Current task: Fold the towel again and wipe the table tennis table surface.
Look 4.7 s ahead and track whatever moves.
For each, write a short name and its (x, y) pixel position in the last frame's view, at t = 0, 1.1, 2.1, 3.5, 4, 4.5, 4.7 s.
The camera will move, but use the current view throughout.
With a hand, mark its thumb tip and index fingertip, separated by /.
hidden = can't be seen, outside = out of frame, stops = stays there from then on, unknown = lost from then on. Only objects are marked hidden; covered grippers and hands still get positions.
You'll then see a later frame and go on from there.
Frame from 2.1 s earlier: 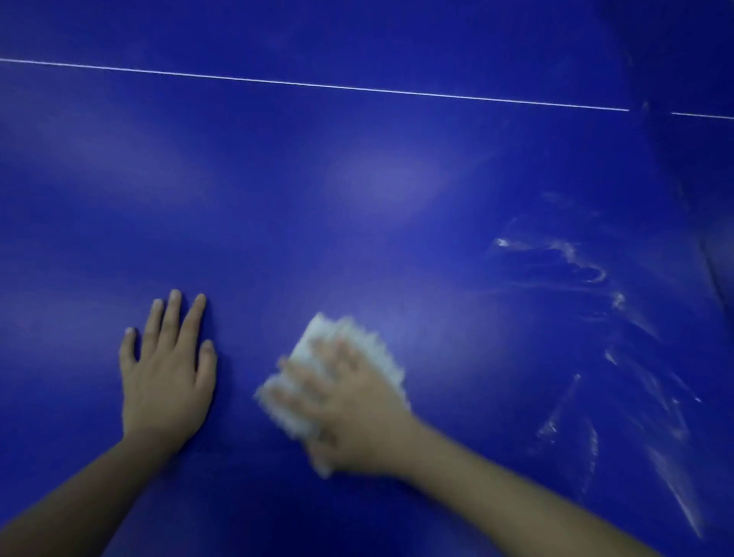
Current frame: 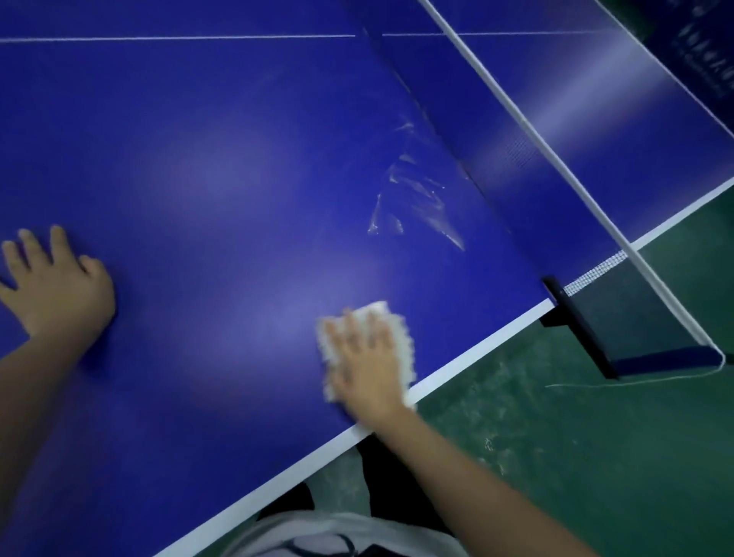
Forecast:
small white towel: hidden (430, 166) (340, 74) (343, 93) (385, 86) (446, 170) (470, 208)
left hand: (84, 253)/(54, 225) (247, 208)/(220, 191) (248, 196)/(213, 191) (252, 196)/(212, 197) (235, 203)/(201, 194) (221, 202)/(193, 183) (243, 191)/(216, 178)

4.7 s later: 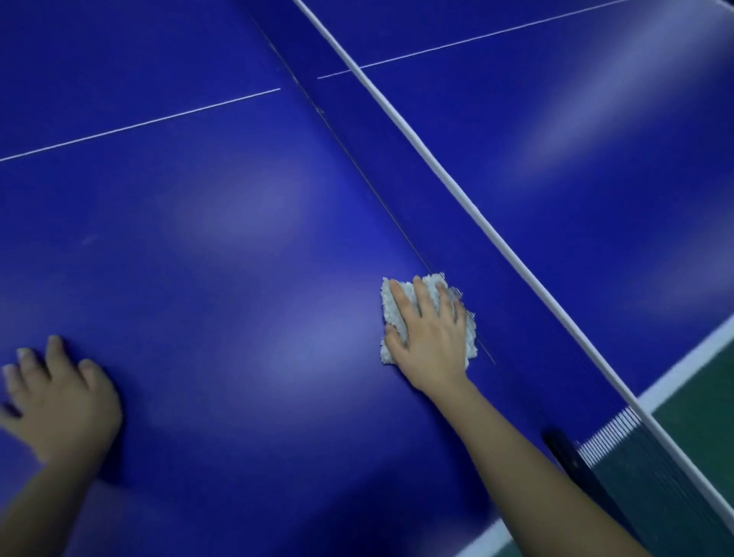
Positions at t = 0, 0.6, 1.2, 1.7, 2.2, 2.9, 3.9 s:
small white towel: (428, 320) (522, 508) outside (488, 423) (302, 437) outside (333, 370)
left hand: (84, 358)/(59, 338) (223, 544)/(227, 475) outside/(272, 509) (193, 532)/(204, 479) (98, 503)/(94, 454) (110, 478)/(103, 435) outside
right hand: (394, 328)/(396, 287) (491, 505)/(489, 449) outside (476, 436)/(506, 387) (256, 482)/(252, 431) outside (300, 372)/(302, 333)

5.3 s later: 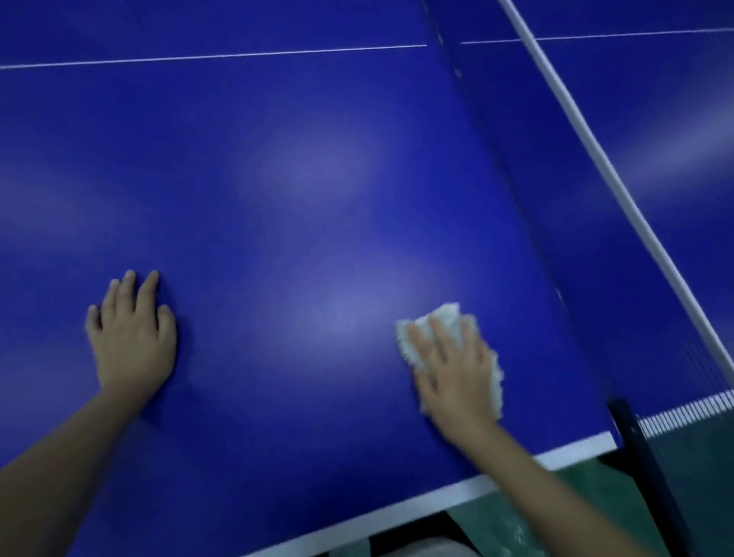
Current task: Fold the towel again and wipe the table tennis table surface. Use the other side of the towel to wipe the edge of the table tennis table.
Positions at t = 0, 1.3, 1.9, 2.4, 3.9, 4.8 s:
small white towel: (450, 359) outside outside outside (494, 480) (449, 517)
left hand: (161, 305)/(149, 277) (370, 538)/outside outside outside (492, 488)/(457, 499) (449, 512)/(413, 541)
right hand: (421, 363)/(417, 326) outside outside outside (388, 432)/(350, 417) (396, 443)/(351, 418)

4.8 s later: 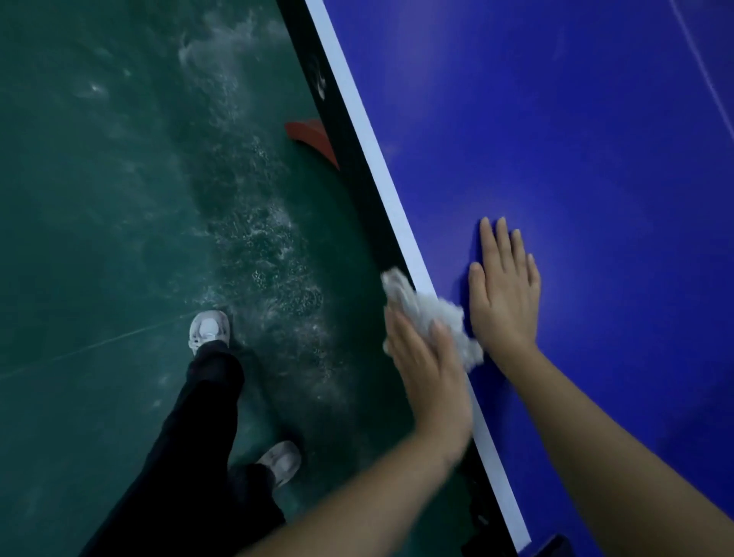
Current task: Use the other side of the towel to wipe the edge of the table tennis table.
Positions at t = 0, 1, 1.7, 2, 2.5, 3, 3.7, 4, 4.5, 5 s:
small white towel: (429, 324) (376, 179) outside (313, 22) outside outside outside outside outside outside
left hand: (438, 321)/(392, 292) (401, 186)/(354, 150) outside (336, 25)/outside outside outside outside outside outside outside
right hand: (479, 264)/(486, 219) outside outside outside outside (354, 0)/outside outside outside outside outside

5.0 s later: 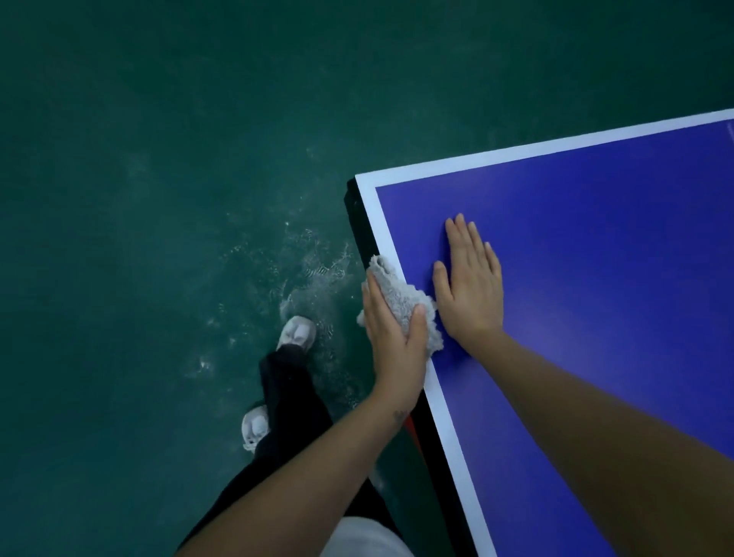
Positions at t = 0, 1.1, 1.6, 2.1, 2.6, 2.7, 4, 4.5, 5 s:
small white towel: (401, 307) (405, 169) (396, 173) (528, 158) (453, 165) (477, 161) (652, 136) (662, 121) (723, 126)
left hand: (419, 301)/(372, 266) (428, 143)/(418, 180) (412, 153)/(419, 162) (552, 138)/(547, 150) (467, 157)/(470, 157) (497, 150)/(498, 154) (667, 133)/(668, 125) (671, 129)/(674, 117) outside/(731, 121)
right hand: (443, 260)/(452, 219) (441, 260)/(449, 226) (548, 175)/(577, 174) (548, 176)/(579, 176) (543, 177)/(576, 177) (543, 175)/(574, 178) (598, 155)/(598, 175) outside outside

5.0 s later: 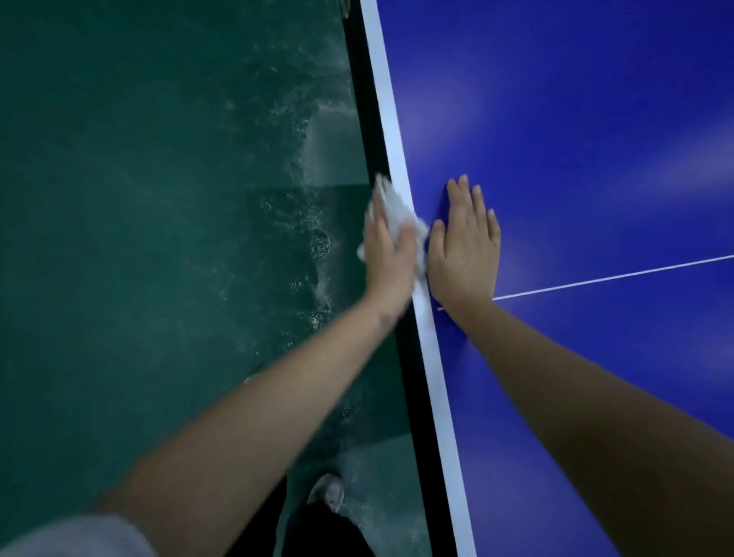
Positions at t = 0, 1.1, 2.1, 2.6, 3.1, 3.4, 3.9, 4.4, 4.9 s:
small white towel: (396, 226) (383, 145) outside outside outside outside outside outside outside
left hand: (409, 214)/(381, 187) (394, 140)/(365, 101) outside outside outside outside outside outside outside
right hand: (442, 221)/(456, 180) (443, 224)/(453, 190) outside outside outside outside outside outside outside

